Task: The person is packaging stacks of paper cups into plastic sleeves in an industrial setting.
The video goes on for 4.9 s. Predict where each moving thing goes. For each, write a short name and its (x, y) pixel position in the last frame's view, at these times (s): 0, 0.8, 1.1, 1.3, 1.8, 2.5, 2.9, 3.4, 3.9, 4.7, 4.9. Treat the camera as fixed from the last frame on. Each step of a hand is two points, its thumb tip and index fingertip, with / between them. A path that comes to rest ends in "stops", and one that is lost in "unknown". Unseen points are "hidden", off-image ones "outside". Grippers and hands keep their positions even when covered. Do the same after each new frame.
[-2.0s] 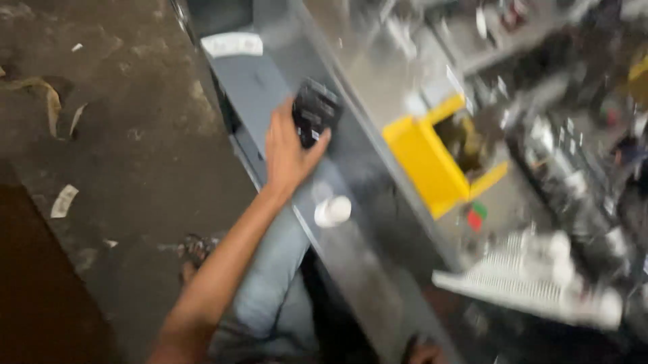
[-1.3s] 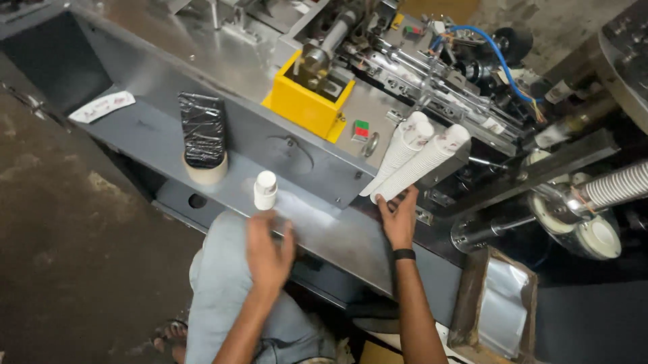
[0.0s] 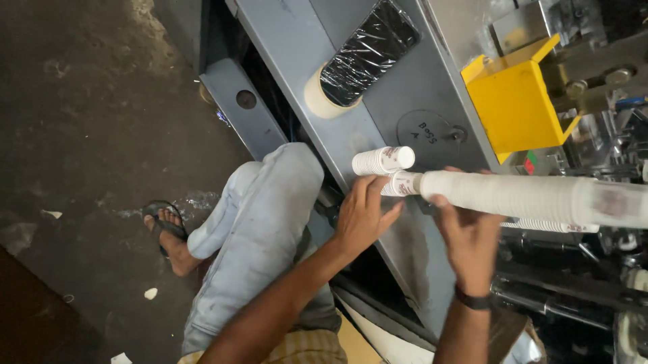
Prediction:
stack of paper cups: (537, 197) (506, 242) (440, 229) (445, 235) (453, 208) (432, 244) (432, 227) (435, 237) (437, 250) (411, 220) (413, 219)
stack of paper cups: (569, 210) (569, 210) (569, 210) (569, 210) (569, 210) (561, 215) (558, 218) (545, 220) (620, 287) (543, 257) (544, 255)
left hand: (401, 206)/(387, 178) (412, 230)/(399, 198) (410, 249)/(414, 223) (403, 242)/(412, 225) (411, 220)/(404, 196) (417, 259)/(417, 227) (415, 242)/(412, 222) (417, 250)/(417, 233) (433, 265)/(426, 237) (412, 237)/(406, 212) (412, 237)/(407, 212)
right hand: (431, 200)/(461, 176) (453, 240)/(495, 222) (420, 247)/(448, 228) (412, 247)/(442, 227) (423, 215)/(458, 195) (443, 254)/(462, 234) (484, 213)/(511, 208) (464, 218)/(486, 210) (507, 271)/(529, 241) (433, 234)/(440, 214) (438, 233)/(446, 212)

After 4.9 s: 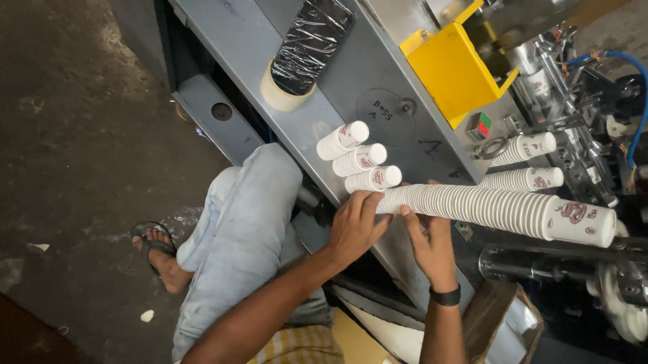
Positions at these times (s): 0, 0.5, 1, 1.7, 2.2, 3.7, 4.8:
stack of paper cups: (501, 210) (456, 229) (524, 253) (465, 250) (454, 225) stops
bunch of clear plastic sleeves: hidden hidden hidden hidden hidden (374, 292) (325, 306)
left hand: (388, 218)/(378, 193) (403, 243)/(390, 215) (408, 250)/(396, 221) (406, 256)/(400, 229) (397, 255)/(391, 237) (400, 302)/(400, 285) (319, 315)/(319, 317)
right hand: (408, 209)/(414, 188) (434, 236)/(452, 212) (449, 249)/(475, 226) (441, 251)/(473, 235) (432, 228)/(448, 223) (395, 298)/(395, 282) (312, 323)/(328, 279)

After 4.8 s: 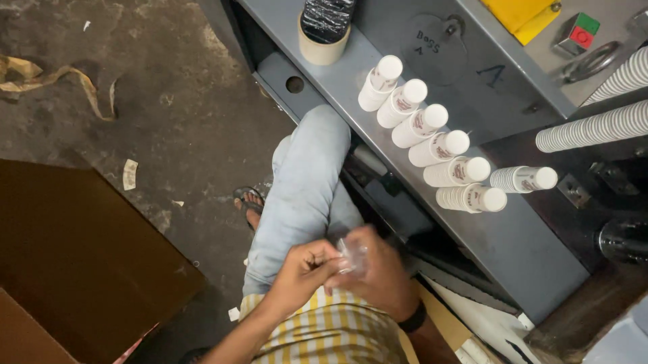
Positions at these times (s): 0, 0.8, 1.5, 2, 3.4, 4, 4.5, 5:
short stack of paper cups: (471, 198) (471, 198) (466, 215) (434, 267) hidden hidden hidden hidden
bunch of clear plastic sleeves: (351, 258) (388, 292) (552, 285) (400, 305) (402, 272) (426, 275) (450, 261) (425, 249)
clear plastic sleeve: hidden (361, 209) (464, 197) (452, 270) hidden hidden hidden hidden
clear plastic sleeve: hidden hidden hidden hidden hidden (373, 227) (392, 230) (378, 206)
left hand: (343, 264)/(344, 266) (358, 236)/(356, 232) (436, 235)/(453, 225) (409, 266)/(409, 250) (396, 269)/(395, 265) (370, 251)/(360, 247) (378, 238)/(380, 229) (372, 232)/(372, 231)
right hand: (334, 271)/(359, 233) (370, 288)/(366, 278) (485, 238)/(491, 208) (386, 285)/(387, 277) (381, 288)/(414, 246) (409, 272)/(415, 255) (417, 248)/(413, 247) (395, 256)/(388, 255)

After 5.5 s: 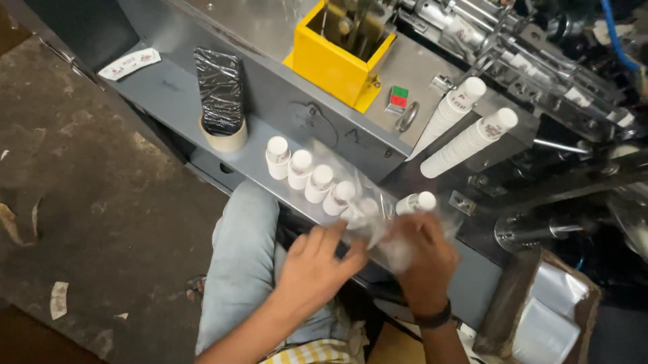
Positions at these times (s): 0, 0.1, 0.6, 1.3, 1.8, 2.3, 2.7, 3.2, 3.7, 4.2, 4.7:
stack of paper cups: (339, 197) (339, 197) (339, 197) (339, 197) (339, 197) (339, 197) (339, 197) (339, 197) (339, 199) (338, 272) (323, 320)
short stack of paper cups: (360, 212) (365, 212) (365, 301) (343, 300) hidden hidden hidden hidden hidden hidden hidden
bunch of clear plastic sleeves: (400, 251) (432, 212) (305, 340) (342, 332) (360, 328) (371, 324) (363, 319) (323, 332) (338, 315) (355, 297) (374, 277)
clear plastic sleeve: (359, 202) (354, 184) (370, 303) (345, 299) hidden hidden hidden hidden hidden hidden hidden
clear plastic sleeve: hidden hidden hidden hidden hidden (273, 272) (324, 260) (288, 286) (326, 201) (344, 270) (326, 312)
left hand: (344, 260)/(355, 242) (352, 247)/(364, 229) (327, 287)/(315, 278) (330, 301)/(335, 291) (339, 327)/(343, 317) (203, 258)/(208, 265) (295, 302)/(302, 305) (308, 321)/(318, 307) (325, 231)/(337, 215) (316, 279)/(308, 266) (337, 291)/(340, 265)
right hand: (385, 235)/(392, 219) (391, 221)/(387, 203) (305, 333)/(302, 320) (346, 315)/(362, 265) (367, 348)/(373, 310) (359, 308)/(363, 305) (330, 317)/(332, 311) (318, 329)/(315, 318) (366, 208)/(352, 192) (288, 332)/(290, 325) (344, 279)/(344, 255)

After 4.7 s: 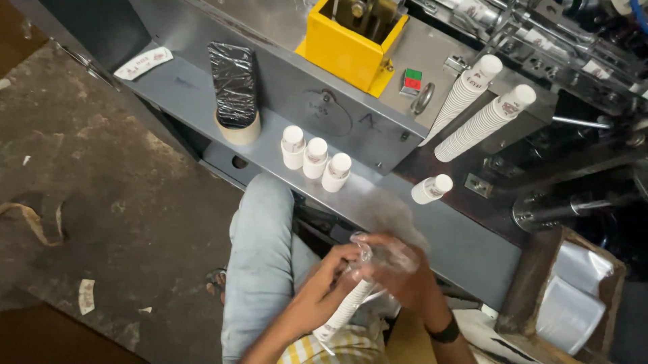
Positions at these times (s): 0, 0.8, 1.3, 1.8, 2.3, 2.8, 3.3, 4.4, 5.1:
stack of paper cups: (346, 306) (338, 285) hidden hidden hidden hidden hidden hidden hidden
stack of paper cups: (431, 189) (431, 189) (431, 189) (431, 189) (431, 189) (431, 189) (431, 189) (431, 189) (539, 91)
short stack of paper cups: (336, 172) (336, 172) (336, 172) (336, 172) (336, 172) (336, 172) (355, 259) hidden hidden
bunch of clear plastic sleeves: (395, 263) (405, 284) (391, 310) (422, 281) (384, 297) (378, 214) (337, 293) (371, 322) (497, 171)
clear plastic sleeve: (349, 298) (339, 284) hidden hidden hidden hidden hidden hidden hidden
clear plastic sleeve: hidden hidden hidden (313, 241) (329, 257) (337, 194) (361, 252) hidden hidden
left hand: (359, 278)/(360, 252) (323, 270)/(324, 272) (384, 311)/(389, 305) (244, 248)/(247, 257) (329, 269)/(324, 271) (329, 225)/(337, 208) (326, 261)/(322, 244) (362, 315)/(364, 294) (398, 237)/(391, 225)
right hand: (365, 266)/(364, 243) (381, 294)/(387, 251) (385, 346)/(387, 281) (399, 286)/(400, 280) (359, 296)/(353, 296) (366, 200)/(366, 185) (332, 286)/(328, 272) (446, 355)/(435, 329) (516, 103)/(559, 86)

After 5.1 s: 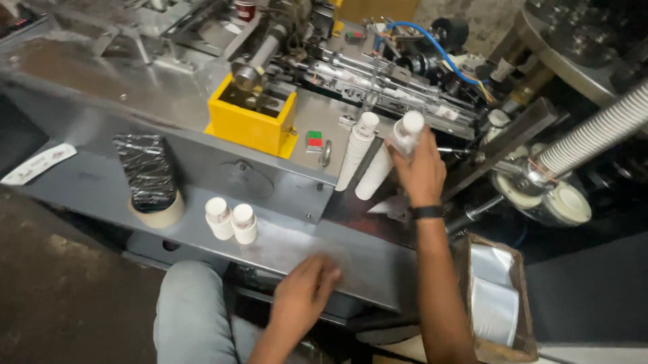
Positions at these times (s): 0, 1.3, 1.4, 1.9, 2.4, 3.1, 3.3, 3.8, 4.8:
stack of paper cups: (383, 164) (350, 190) (342, 200) (308, 227) (316, 257) (303, 262) (301, 263) (306, 256) (304, 254)
stack of paper cups: (356, 151) (356, 151) (356, 151) (356, 151) (356, 151) (370, 205) (349, 217) (374, 220) (377, 248)
bunch of clear plastic sleeves: (397, 197) (317, 264) (312, 272) (296, 288) (351, 254) (342, 278) (324, 292) (327, 287) (364, 299)
left hand: (336, 277)/(328, 267) (289, 257)/(249, 246) (299, 262)/(259, 248) (293, 260)/(264, 246) (321, 271)/(294, 256) (320, 271)/(290, 257) (317, 273)/(290, 254) (319, 269)/(290, 256) (341, 283)/(312, 269)
right hand: (392, 143)/(417, 126) (297, 237)/(306, 201) (295, 242)/(304, 206) (289, 254)/(294, 216) (345, 207)/(356, 191) (321, 251)/(334, 226) (303, 264)/(314, 239) (314, 262)/(328, 231) (349, 276)/(361, 240)

